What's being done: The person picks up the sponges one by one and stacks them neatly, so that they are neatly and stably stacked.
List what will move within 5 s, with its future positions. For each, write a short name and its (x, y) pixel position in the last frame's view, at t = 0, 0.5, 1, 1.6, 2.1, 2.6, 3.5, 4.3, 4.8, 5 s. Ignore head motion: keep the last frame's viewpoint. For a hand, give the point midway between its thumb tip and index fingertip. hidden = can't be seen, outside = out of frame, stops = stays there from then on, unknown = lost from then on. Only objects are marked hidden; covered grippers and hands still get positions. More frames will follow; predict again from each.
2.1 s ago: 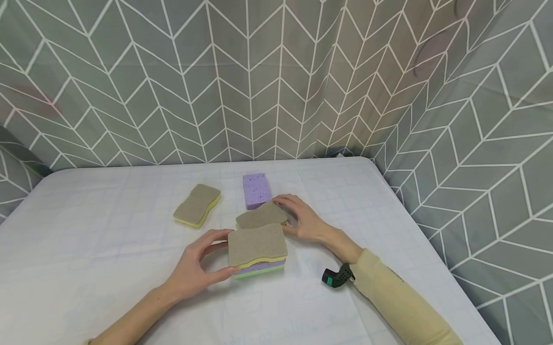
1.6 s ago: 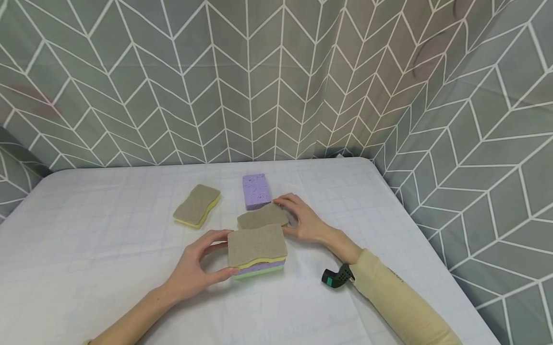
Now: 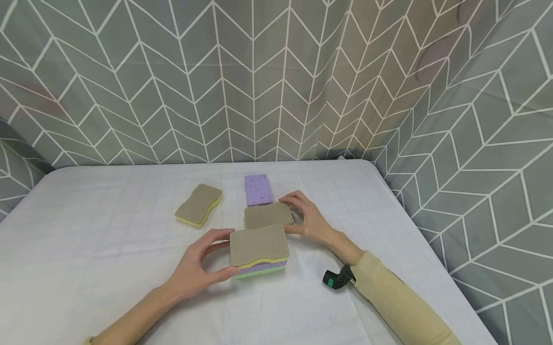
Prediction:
yellow sponge with gray-brown scouring top: (269, 216) (271, 212) (271, 210) (275, 205) (278, 202) (274, 214) (262, 234) stops
left hand: (232, 254) (233, 254) (233, 255) (233, 254) (233, 254) (233, 254) (232, 252) (232, 251) (210, 227) (193, 215)
right hand: (278, 215) (280, 212) (282, 210) (287, 206) (289, 203) (287, 210) (277, 231) (272, 232) (268, 240) (267, 240)

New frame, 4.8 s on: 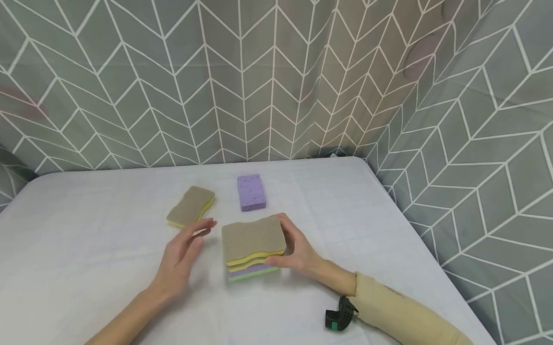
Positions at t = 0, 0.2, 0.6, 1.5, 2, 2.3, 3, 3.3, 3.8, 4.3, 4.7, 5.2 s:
yellow sponge with gray-brown scouring top: (191, 207) (191, 207) (191, 207) (190, 208) (191, 208) (192, 206) (202, 208) (206, 210) (210, 212) (217, 216) (230, 224) (243, 232)
left hand: (203, 230) (185, 219) (170, 218) (172, 221) (170, 220) (172, 220) (179, 218) (182, 219) (185, 220) (188, 222) (201, 230) (213, 237)

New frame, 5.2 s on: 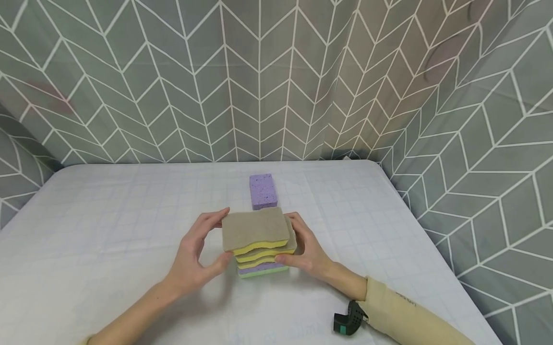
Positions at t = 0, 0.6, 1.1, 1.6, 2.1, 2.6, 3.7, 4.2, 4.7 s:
left hand: (226, 233) (230, 235) (232, 236) (234, 239) (239, 245) (239, 245) (236, 242) stops
right hand: (271, 241) (271, 241) (271, 240) (271, 241) (272, 240) (273, 238) (284, 199) (272, 197) (280, 194)

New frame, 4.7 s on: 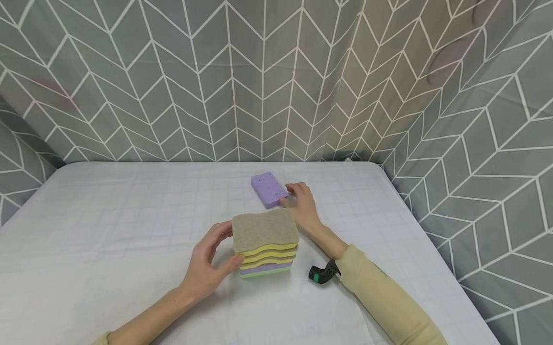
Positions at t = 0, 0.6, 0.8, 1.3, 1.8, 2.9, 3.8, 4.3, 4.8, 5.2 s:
purple rectangular sponge: (269, 190) (273, 187) (273, 187) (274, 187) (275, 187) (285, 193) (288, 187) (272, 207) (270, 212) (263, 220)
right hand: (282, 194) (281, 192) (280, 195) (282, 196) (284, 193) (299, 202) (304, 198) (294, 209) (291, 213) (286, 219)

